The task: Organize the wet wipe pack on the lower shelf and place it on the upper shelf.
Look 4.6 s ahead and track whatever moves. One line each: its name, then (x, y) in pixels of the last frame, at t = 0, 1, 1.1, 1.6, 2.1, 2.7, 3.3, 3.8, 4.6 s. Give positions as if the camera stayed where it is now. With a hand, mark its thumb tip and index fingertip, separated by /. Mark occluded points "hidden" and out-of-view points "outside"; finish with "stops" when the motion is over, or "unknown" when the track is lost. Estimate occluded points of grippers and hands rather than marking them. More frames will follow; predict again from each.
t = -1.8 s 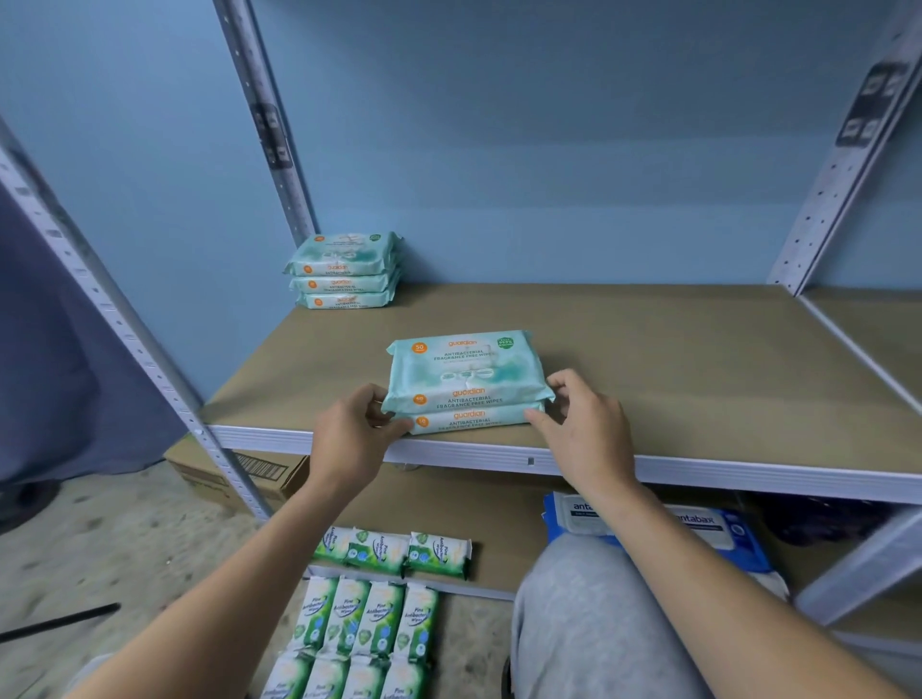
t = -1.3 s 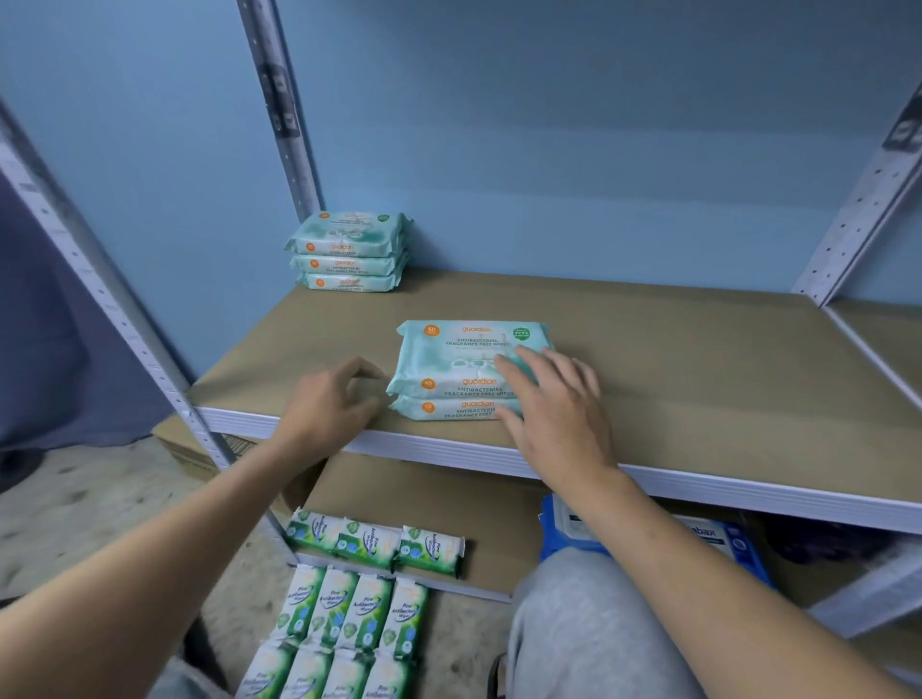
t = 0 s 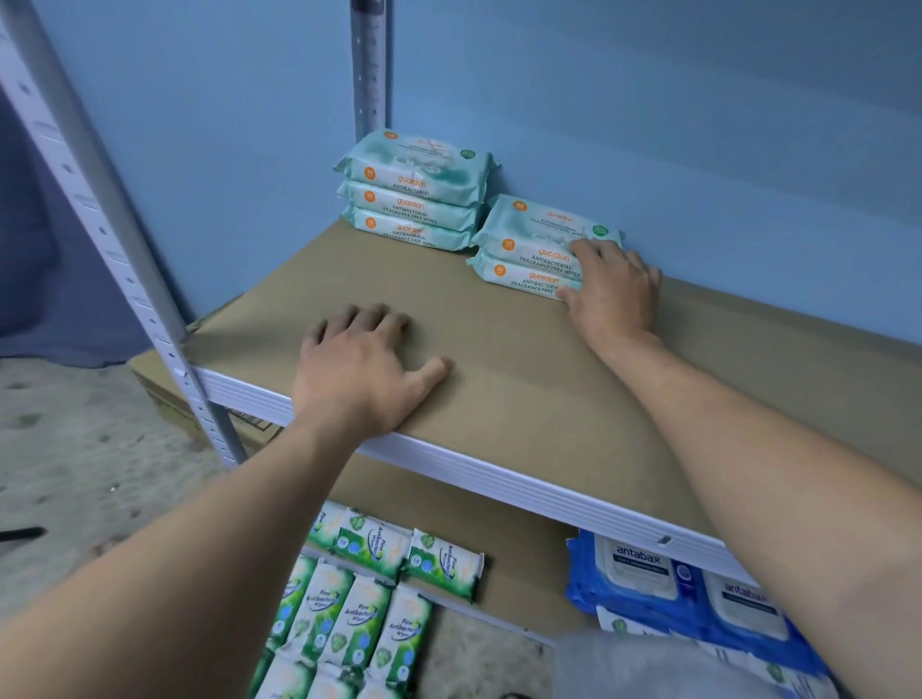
green and white wipe packs: (259, 674) (259, 674) (259, 674) (259, 674) (259, 674) (259, 674) (232, 682) (238, 686) outside
left hand: (444, 355)/(407, 323) (445, 355)/(408, 324) (446, 354)/(408, 322) (450, 415)/(407, 347) (338, 585)/(301, 507) outside/(216, 666) outside/(219, 682) (243, 697)/(224, 681) outside/(186, 696)
right hand: (563, 291)/(577, 250) (570, 279)/(574, 230) (561, 293)/(574, 228) (544, 357)/(550, 265) (424, 596)/(425, 501) outside/(407, 687) outside outside outside

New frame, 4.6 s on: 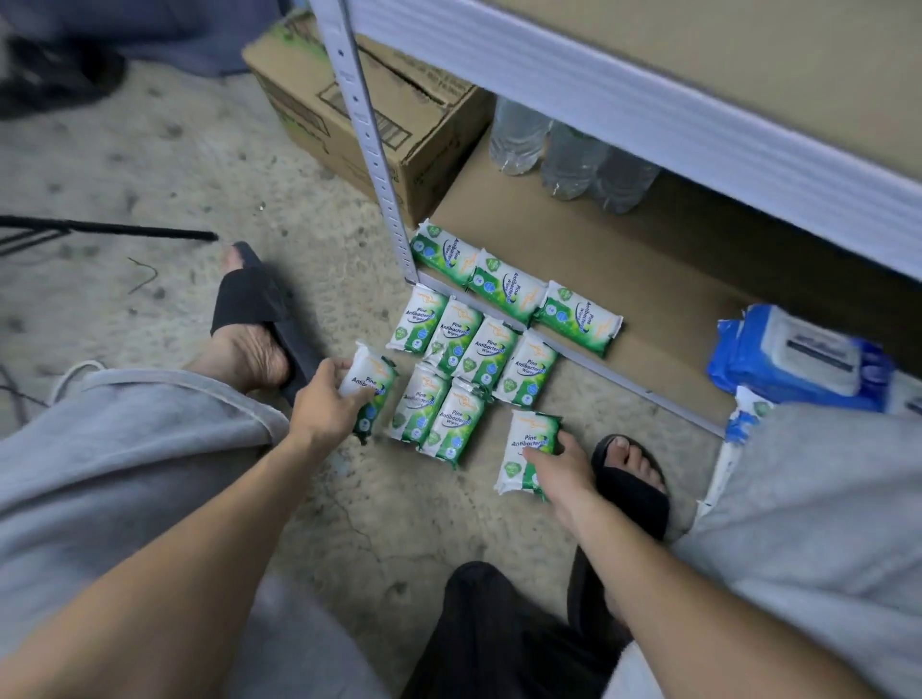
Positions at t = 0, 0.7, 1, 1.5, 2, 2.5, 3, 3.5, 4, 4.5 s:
green and white wipe packs: (369, 389) (430, 102) outside outside outside outside outside outside outside outside
green and white wipe packs: (527, 453) (671, 136) outside outside outside outside outside outside outside outside
left hand: (372, 386)/(354, 371) (444, 108)/(404, 13) outside outside outside outside outside outside outside outside
right hand: (520, 452)/(538, 438) (687, 121)/(710, 24) outside outside outside outside outside outside outside outside

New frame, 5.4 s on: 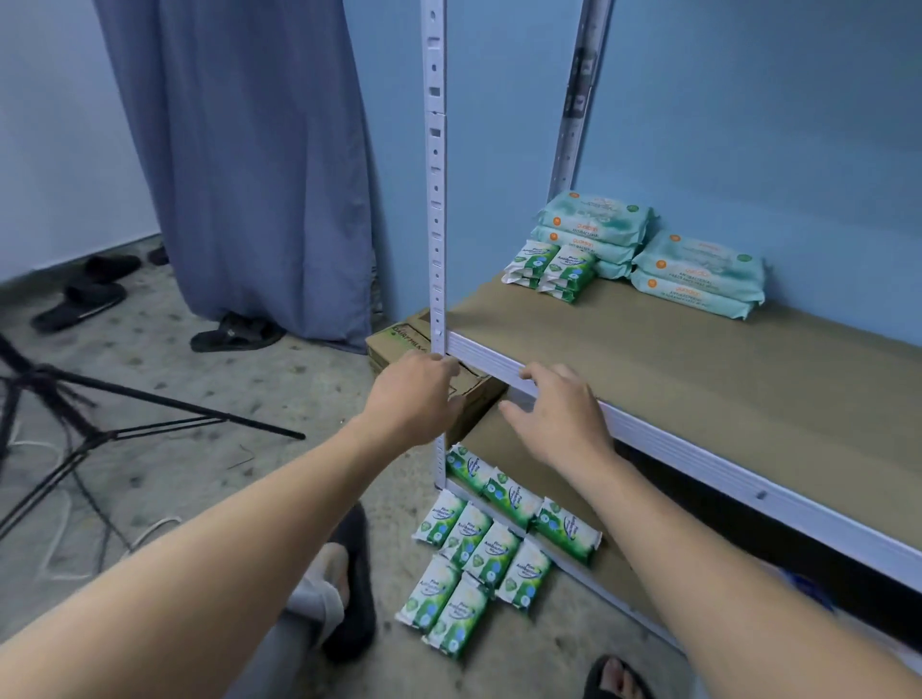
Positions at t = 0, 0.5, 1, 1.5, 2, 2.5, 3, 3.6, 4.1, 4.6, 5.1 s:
green and white wipe packs: (428, 592) (428, 592) (428, 592) (437, 607) (443, 611) (426, 605) (438, 562) (486, 432) (555, 344) (565, 341) (569, 341)
green and white wipe packs: (524, 574) (524, 574) (524, 574) (525, 579) (525, 577) (536, 594) (499, 568) (548, 441) (624, 361) (625, 356) (623, 349)
left hand: (460, 393)/(452, 371) (436, 535)/(420, 520) (425, 597)/(406, 586) (435, 602)/(423, 592) (441, 608)/(427, 598) (426, 601)/(409, 594) (440, 563)/(420, 557) (496, 436)/(471, 430) (570, 340)/(539, 333) (563, 328)/(553, 336) (568, 340)/(561, 321)
right hand: (504, 398)/(520, 373) (496, 556)/(515, 541) (517, 590)/(532, 595) (509, 585)/(536, 585) (511, 586)/(532, 588) (523, 596)/(547, 599) (497, 576)/(516, 557) (541, 453)/(562, 423) (621, 365)/(647, 345) (630, 356)/(643, 355) (614, 372)/(630, 347)

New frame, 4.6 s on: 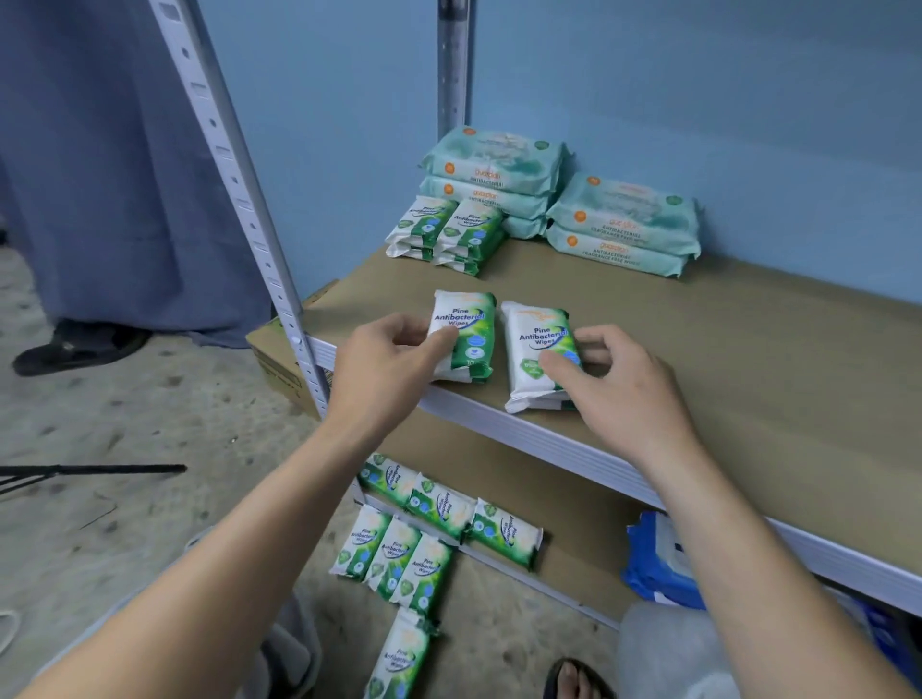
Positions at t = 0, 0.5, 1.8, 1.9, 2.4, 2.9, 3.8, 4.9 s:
green and white wipe packs: (462, 336) (467, 335) (518, 313) (520, 306) (523, 259) (521, 248) (511, 250) (511, 250)
green and white wipe packs: (539, 355) (536, 347) (568, 327) (570, 320) (564, 271) (559, 259) (561, 268) (561, 268)
left hand: (453, 323)/(445, 332) (463, 337)/(453, 309) (511, 349)/(505, 318) (514, 341)/(508, 310) (510, 278)/(503, 257) (508, 267)/(499, 250) (441, 434)/(418, 392) (397, 674)/(378, 647)
right hand: (546, 351)/(563, 346) (526, 377)/(546, 336) (566, 372)/(577, 348) (568, 362)/(580, 340) (562, 306)/(573, 289) (560, 294)/(565, 276) (472, 447)/(485, 413) (490, 619)/(496, 594)

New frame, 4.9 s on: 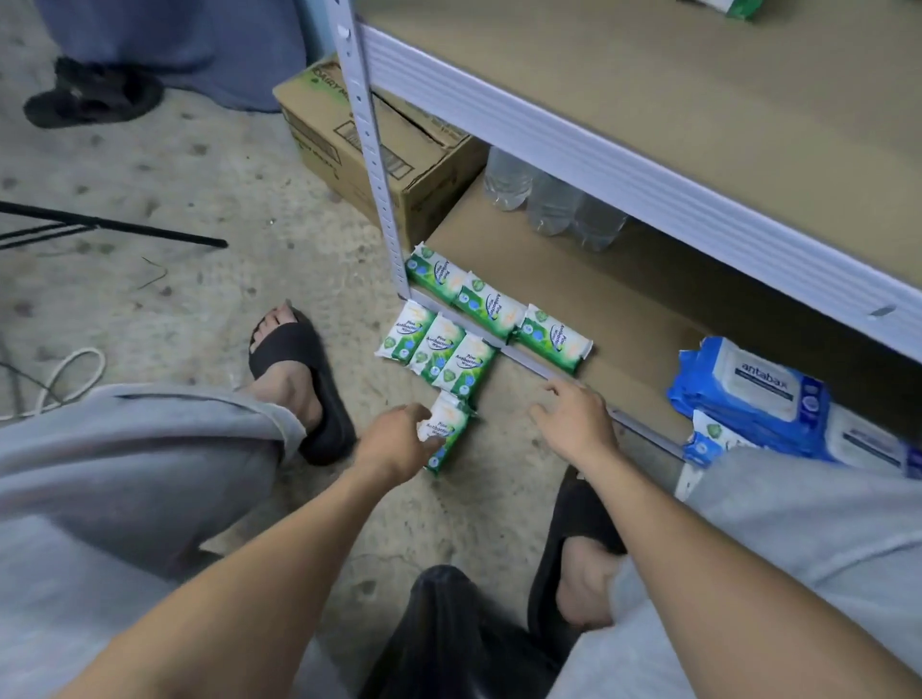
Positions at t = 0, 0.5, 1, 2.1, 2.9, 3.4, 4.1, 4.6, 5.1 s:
green and white wipe packs: (444, 428) (446, 437) (451, 444) (419, 223) (661, 75) (675, 78) (712, 72) (825, 73) (839, 37)
green and white wipe packs: (553, 339) (553, 336) (555, 344) (580, 203) (811, 106) (795, 115) (832, 98) outside outside
left hand: (443, 435)/(426, 414) (445, 440)/(428, 429) (447, 453)/(432, 438) (427, 236)/(395, 223) (719, 4)/(648, 22) (714, 6)/(695, 15) (721, 104)/(725, 23) (855, 112)/(844, 20) (811, 105)/(844, 18)
right hand: (535, 404)/(542, 386) (563, 353)/(573, 340) (550, 365)/(574, 359) (599, 215)/(639, 164) (887, 40)/(880, 65) (837, 82)/(890, 63) (793, 140)/(849, 89) (868, 178)/outside (900, 132)/outside

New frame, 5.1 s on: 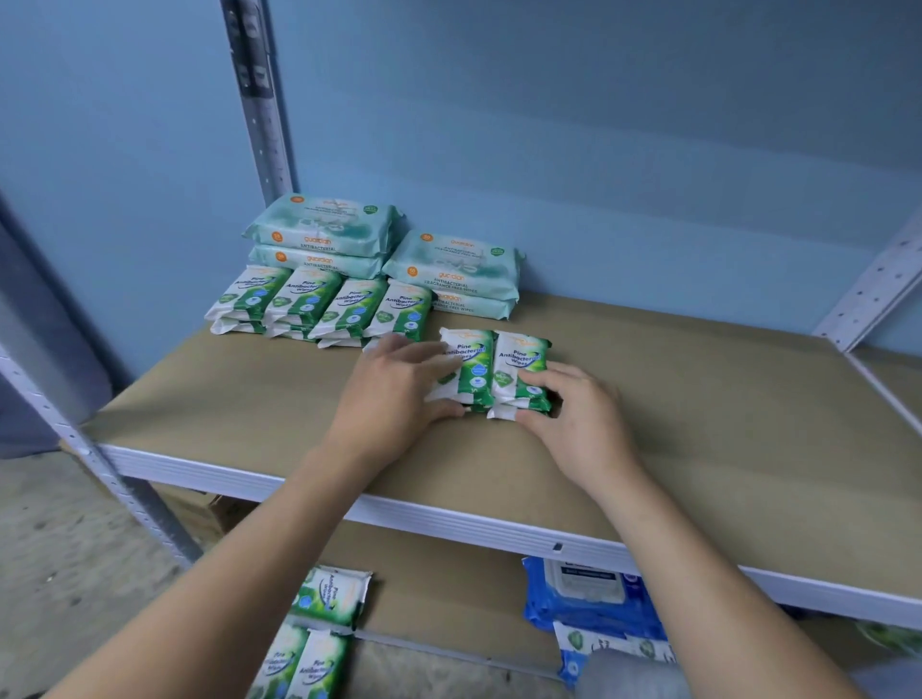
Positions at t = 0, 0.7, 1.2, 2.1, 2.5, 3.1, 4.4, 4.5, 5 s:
green and white wipe packs: (465, 368) (448, 323) stops
green and white wipe packs: (520, 375) (494, 331) stops
green and white wipe packs: (233, 669) (233, 669) (233, 669) (233, 669) (233, 669) (235, 652) outside outside (104, 660)
green and white wipe packs: (317, 666) (317, 666) (317, 666) (317, 666) (317, 666) (314, 681) outside outside (229, 633)
left hand: (461, 415)/(456, 366) (442, 352)/(441, 315) (399, 393)/(384, 337) outside/(123, 688) outside (237, 673)/(221, 663) outside outside (113, 665)/(75, 657)
right hand: (519, 416)/(521, 373) (494, 363)/(495, 330) (463, 392)/(479, 356) outside/(286, 664) outside/(312, 697) outside/(325, 673) outside outside (222, 661)/(264, 622)

